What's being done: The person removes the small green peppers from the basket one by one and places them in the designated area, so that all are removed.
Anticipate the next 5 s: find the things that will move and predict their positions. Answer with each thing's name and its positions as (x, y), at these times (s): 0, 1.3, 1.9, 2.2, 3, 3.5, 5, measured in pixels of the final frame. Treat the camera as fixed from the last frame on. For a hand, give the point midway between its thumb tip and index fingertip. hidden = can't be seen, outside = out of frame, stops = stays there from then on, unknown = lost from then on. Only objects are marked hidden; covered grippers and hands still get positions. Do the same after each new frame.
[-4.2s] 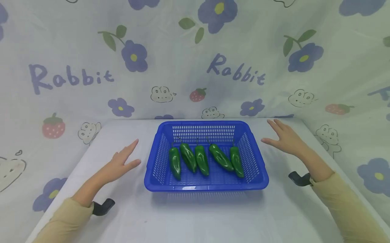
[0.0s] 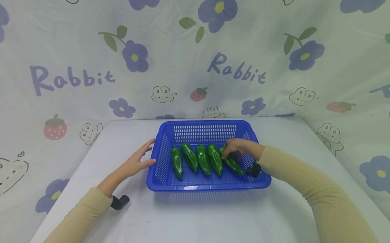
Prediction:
small green pepper: (232, 162) (226, 149) (236, 133) (247, 125) (263, 124) (267, 130) (268, 143)
right hand: (217, 155) (215, 138) (227, 123) (239, 115) (258, 112) (262, 118) (259, 135)

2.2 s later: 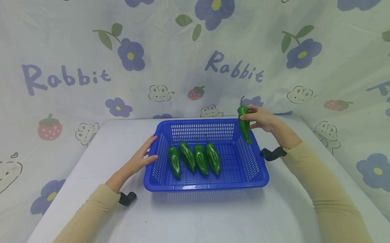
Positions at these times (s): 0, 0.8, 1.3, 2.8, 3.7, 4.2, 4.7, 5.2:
small green pepper: (244, 124) (261, 123) (265, 129) (265, 142) (266, 142) (263, 139) stops
right hand: (236, 114) (255, 110) (260, 117) (257, 134) (260, 131) (258, 124) (246, 117) (230, 119)

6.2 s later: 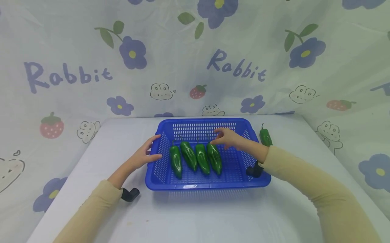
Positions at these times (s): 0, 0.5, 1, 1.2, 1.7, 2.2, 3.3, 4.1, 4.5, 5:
small green pepper: (215, 158) (215, 158) (215, 158) (215, 158) (215, 158) (213, 153) (215, 141) (236, 127) (249, 123) (265, 118)
right hand: (206, 138) (205, 142) (204, 148) (203, 150) (203, 150) (203, 143) (207, 130) (230, 115) (245, 110) (260, 105)

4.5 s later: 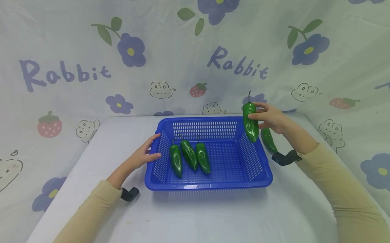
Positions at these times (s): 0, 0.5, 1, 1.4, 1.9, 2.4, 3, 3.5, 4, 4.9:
small green pepper: (250, 122) (267, 117) (278, 118) (282, 122) (282, 129) (280, 133) (279, 138) stops
right hand: (246, 109) (262, 104) (273, 106) (277, 111) (278, 118) (276, 123) (275, 128) (273, 132) (274, 132) (269, 113)

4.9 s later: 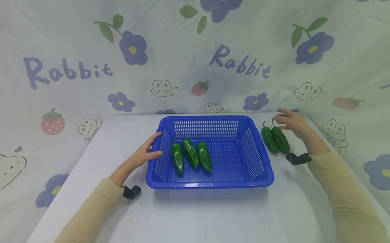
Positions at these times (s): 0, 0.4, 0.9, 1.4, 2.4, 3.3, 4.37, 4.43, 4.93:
small green pepper: (204, 157) (204, 157) (204, 157) (204, 157) (203, 157) (203, 151) (247, 113) (251, 112) (278, 111)
right hand: (271, 113) (253, 107) (226, 115) (205, 131) (195, 150) (194, 142) (243, 102) (247, 101) (274, 100)

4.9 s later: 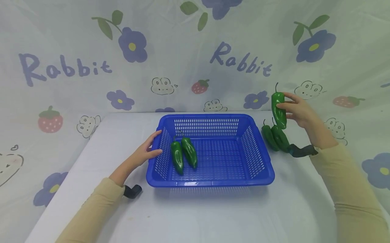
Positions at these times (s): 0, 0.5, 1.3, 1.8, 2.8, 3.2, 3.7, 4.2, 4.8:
small green pepper: (279, 110) (286, 121) (294, 136) stops

